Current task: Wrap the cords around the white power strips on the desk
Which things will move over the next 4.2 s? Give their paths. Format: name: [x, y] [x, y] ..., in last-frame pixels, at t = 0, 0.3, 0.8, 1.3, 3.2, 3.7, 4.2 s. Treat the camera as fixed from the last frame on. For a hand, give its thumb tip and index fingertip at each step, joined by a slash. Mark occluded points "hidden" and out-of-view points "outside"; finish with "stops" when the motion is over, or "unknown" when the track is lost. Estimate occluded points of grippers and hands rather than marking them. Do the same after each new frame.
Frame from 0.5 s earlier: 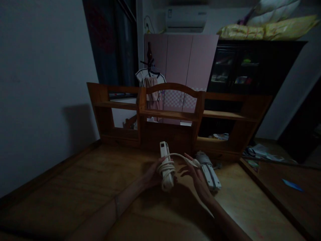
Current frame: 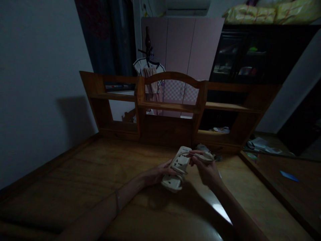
white power strip with cream cord: [178, 169] [176, 170] [180, 178] [178, 168] [163, 146] [169, 150] [191, 198]
left hand: [175, 175]/[181, 161] [174, 179]/[180, 158] [173, 196]/[178, 157] [171, 178]/[178, 162] [159, 154]/[165, 145] [167, 165]/[167, 143] [166, 197]/[181, 170]
right hand: [193, 158]/[191, 153] [193, 158]/[191, 151] [202, 152]/[200, 145] [215, 149]/[217, 142] [183, 166]/[185, 157] unknown

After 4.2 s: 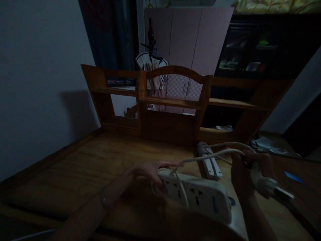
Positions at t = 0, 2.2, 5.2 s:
white power strip with cream cord: [190, 194] [166, 188] hidden
left hand: [164, 192]/[181, 166] [147, 186]/[153, 153] outside

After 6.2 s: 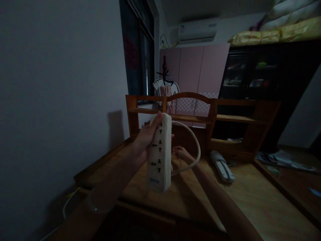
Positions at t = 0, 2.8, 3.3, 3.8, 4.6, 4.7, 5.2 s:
white power strip with cream cord: [160, 153] [169, 219] [164, 216] [165, 219] [159, 161] [154, 159] [174, 198]
left hand: [162, 114]/[170, 126] [198, 194]/[204, 194] unknown

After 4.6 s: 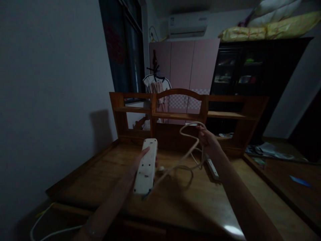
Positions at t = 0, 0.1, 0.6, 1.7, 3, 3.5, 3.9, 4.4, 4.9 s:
white power strip with cream cord: [146, 167] [140, 165] [160, 211] [161, 237] [165, 161] [167, 166] [167, 164] [165, 165] [164, 163]
left hand: [152, 154]/[157, 156] [148, 153]/[154, 157] [176, 204]/[179, 195] outside/[175, 225] [170, 144]/[176, 149] [169, 149]/[177, 155] [169, 148]/[176, 155] [165, 147]/[175, 149] [165, 146]/[175, 148]
right hand: [200, 129]/[196, 129] [204, 126]/[201, 126] [189, 135]/[188, 132] [190, 123]/[188, 125] unknown

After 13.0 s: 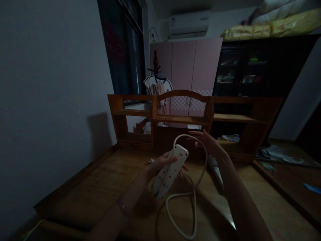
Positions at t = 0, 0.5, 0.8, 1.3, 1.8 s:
white power strip with cream cord: [170, 171] [174, 175] [176, 179] [168, 169] [154, 156]
right hand: [201, 133]/[189, 134] [192, 138]/[190, 136] [181, 146]/[177, 145] [172, 157]/[172, 158] [181, 152]/[184, 156]

